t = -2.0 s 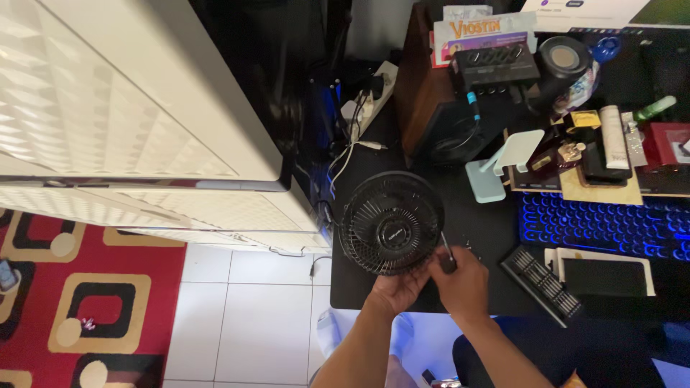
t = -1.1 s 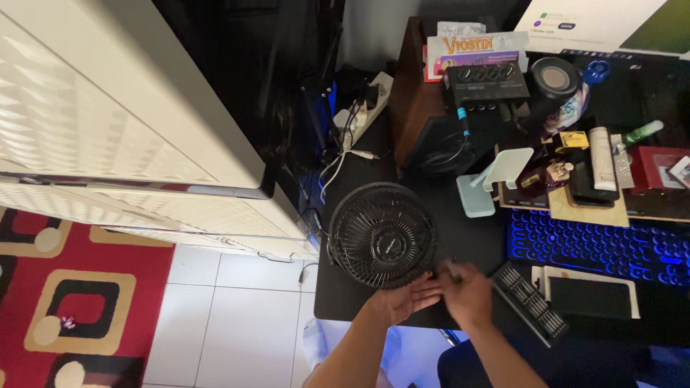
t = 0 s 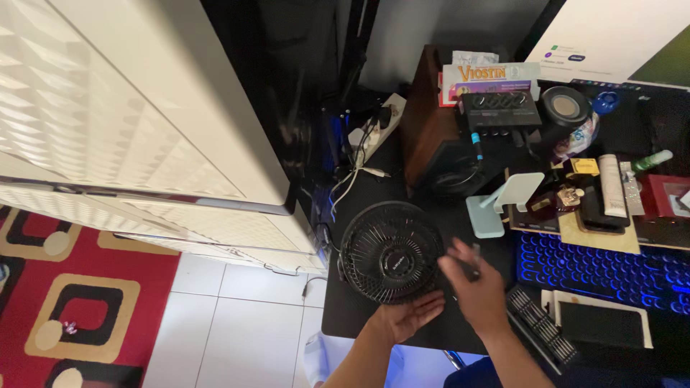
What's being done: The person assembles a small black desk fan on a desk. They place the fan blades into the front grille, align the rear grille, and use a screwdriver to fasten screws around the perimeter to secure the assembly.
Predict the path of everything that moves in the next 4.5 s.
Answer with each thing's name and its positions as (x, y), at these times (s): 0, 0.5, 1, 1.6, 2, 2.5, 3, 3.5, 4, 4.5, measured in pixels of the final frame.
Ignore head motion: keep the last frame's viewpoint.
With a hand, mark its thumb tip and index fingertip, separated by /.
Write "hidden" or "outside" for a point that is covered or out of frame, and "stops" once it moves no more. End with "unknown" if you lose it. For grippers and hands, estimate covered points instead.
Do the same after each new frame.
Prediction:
round black front fan grille: (392, 258) (388, 254) (388, 260) (425, 284) (414, 353) (416, 345) (439, 332) (461, 314) (449, 329) (445, 336)
slim silver precision screwdriver: (474, 262) (455, 254) (456, 243) (468, 302) (476, 338) (474, 344) (488, 324) (518, 308) (512, 326) hidden
left hand: (415, 285)/(434, 289) (400, 288)/(407, 289) (378, 302)/(355, 292) (425, 347)/(413, 338) outside/(378, 371) (386, 353)/(365, 320) (415, 340)/(391, 314) (442, 322)/(419, 305) (422, 335)/(408, 310) (416, 339)/(406, 310)
right hand: (446, 263)/(455, 245) (414, 267)/(442, 240) (421, 272)/(443, 247) (475, 295)/(468, 267) (461, 336)/(455, 323) (443, 341)/(457, 324) (459, 320)/(477, 311) (489, 303)/(507, 296) (500, 316)/(493, 314) (521, 336)/(535, 298)

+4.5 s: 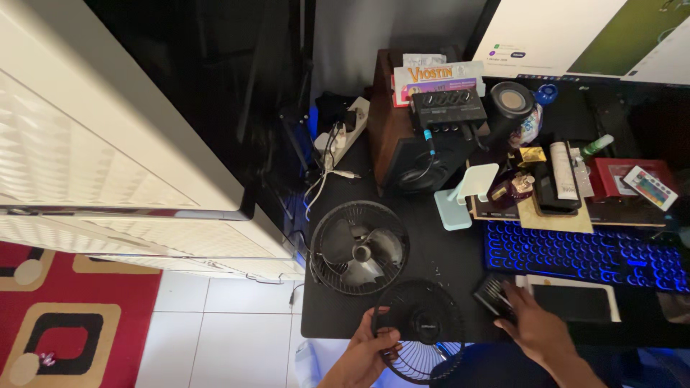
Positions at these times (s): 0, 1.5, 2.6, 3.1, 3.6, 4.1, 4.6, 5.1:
black desk fan body with blades: (360, 247) (360, 247) (370, 243) (374, 241) (373, 240) (369, 237) (367, 236) (360, 231)
round black front fan grille: (420, 329) (444, 291) (437, 295) stops
slim silver precision screwdriver: hidden (495, 302) (433, 259) (438, 250) (437, 252) (439, 249) (441, 249) (439, 243)
black screwdriver bit case: (512, 311) (527, 315) stops
left hand: (396, 335)/(386, 308) (418, 303)/(396, 287) (316, 258)/(321, 238) (318, 262)/(315, 232) (317, 265)/(313, 232) (315, 261)/(312, 228) (365, 282)/(298, 221) (361, 265)/(323, 223)
right hand: (498, 322)/(508, 284) (477, 292)/(494, 289) (422, 229)/(414, 228) (424, 224)/(414, 224) (425, 226)/(415, 224) (425, 222)/(416, 221) (429, 224)/(422, 225) (417, 218)/(413, 211)

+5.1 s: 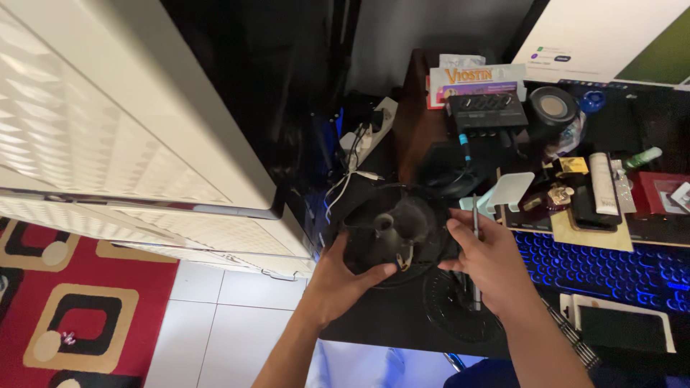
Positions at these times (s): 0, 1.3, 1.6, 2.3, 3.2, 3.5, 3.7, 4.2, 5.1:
black desk fan body with blades: (394, 234) (401, 234) (396, 237) (391, 238) (393, 239) (392, 242) (389, 245) (395, 247) (391, 252)
slim silver precision screwdriver: (475, 252) (490, 263) (487, 261) (480, 239) (485, 243) (473, 251) (463, 257) (463, 259) (456, 270)
left hand: (395, 270)/(353, 222) (385, 265)/(339, 206) (363, 246)/(333, 210) (361, 248)/(346, 213) (373, 258)/(364, 224) (370, 248)/(363, 229) (371, 246)/(363, 231) (379, 265)/(364, 242) (348, 240)/(358, 241)
right hand: (454, 224)/(448, 217) (462, 235)/(460, 217) (458, 235)/(455, 217) (452, 223)/(451, 208) (461, 216)/(449, 205) (453, 222)/(443, 212) (446, 227)/(437, 219) (448, 235)/(440, 225) (441, 246)/(439, 233)

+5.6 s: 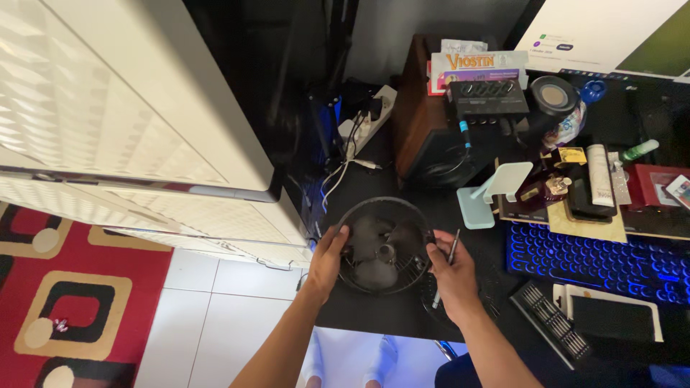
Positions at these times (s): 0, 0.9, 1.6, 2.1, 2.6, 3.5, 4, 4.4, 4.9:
black desk fan body with blades: (384, 245) (379, 238) (380, 243) (379, 243) (381, 243) (379, 236) (379, 228) (376, 224) (375, 220)
slim silver precision screwdriver: (446, 268) (415, 276) (433, 268) (415, 256) (423, 265) (414, 284) (408, 278) (422, 266) (408, 261)
left hand: (343, 229)/(351, 228) (347, 267)/(340, 252) (349, 267)/(341, 263) (353, 266)/(344, 265) (346, 269)/(340, 266) (366, 282)/(324, 251) (350, 264)/(331, 238) (349, 250)/(327, 229) (376, 253)/(328, 228)
right hand: (429, 248)/(431, 235) (388, 266)/(396, 261) (402, 264)/(419, 249) (396, 253)/(402, 246) (406, 259)/(407, 267) (396, 267)/(390, 263) (391, 259)/(387, 252) (412, 246)/(403, 232) (390, 248)/(381, 245)

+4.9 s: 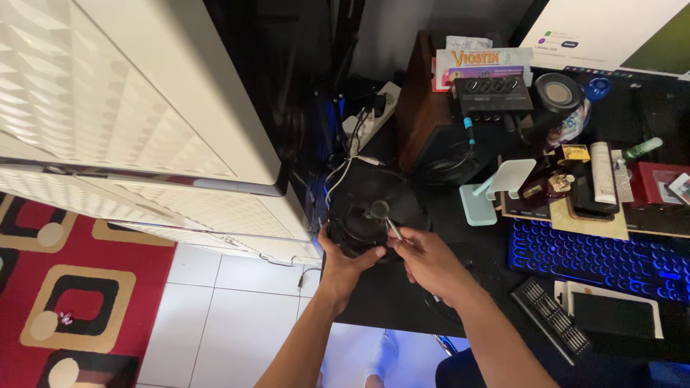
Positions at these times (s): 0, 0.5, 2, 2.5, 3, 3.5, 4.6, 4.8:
black desk fan body with blades: (377, 216) (372, 214) (376, 222) (374, 221) (375, 225) (378, 229) (372, 224) (370, 229)
slim silver precision screwdriver: (411, 257) (419, 246) (426, 231) (428, 219) (433, 230) (436, 217) (383, 241) (382, 240)
left hand: (378, 248)/(330, 223) (364, 236)/(331, 224) (374, 263)/(330, 229) (368, 252)/(331, 227) (365, 253)/(334, 232) (365, 255)/(334, 235) (378, 262)/(338, 245) (378, 264)/(338, 245)
right hand: (392, 243)/(383, 240) (403, 234)/(395, 231) (404, 229)/(404, 216) (406, 215)/(405, 205) (410, 233)/(419, 219) (416, 220)/(421, 210) (383, 248)/(389, 241) (379, 246)/(388, 238)

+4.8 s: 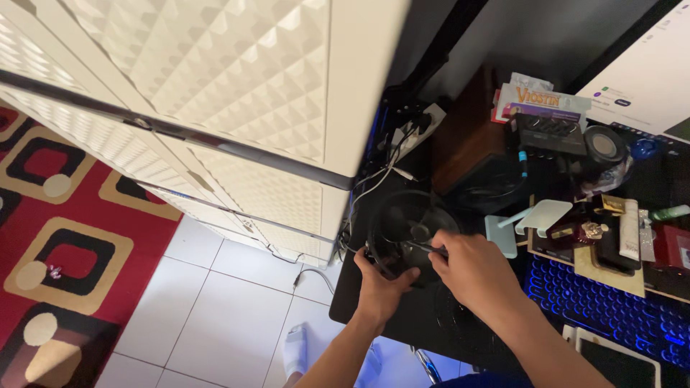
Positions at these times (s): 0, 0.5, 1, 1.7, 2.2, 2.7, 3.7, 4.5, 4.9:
black desk fan body with blades: (413, 237) (417, 237) (424, 239) (427, 243) stops
slim silver precision screwdriver: (433, 250) (425, 245) (432, 250) (435, 249) (440, 250) (448, 253) (447, 255) (449, 254) (443, 250)
left hand: (419, 273)/(376, 248) (419, 278)/(375, 248) (414, 266)/(382, 248) (419, 274)/(386, 250) (421, 273)/(389, 252) (422, 276)/(391, 252) (419, 276)/(389, 253) (422, 272)/(390, 249) (419, 270)/(389, 247)
right hand: (431, 255)/(438, 249) (424, 248)/(436, 248) (433, 255)/(444, 256) (439, 250)/(463, 267) (444, 260)/(462, 261) (452, 258)/(471, 275) (450, 268)/(462, 257) (453, 254)/(457, 271) (456, 259)/(454, 248)

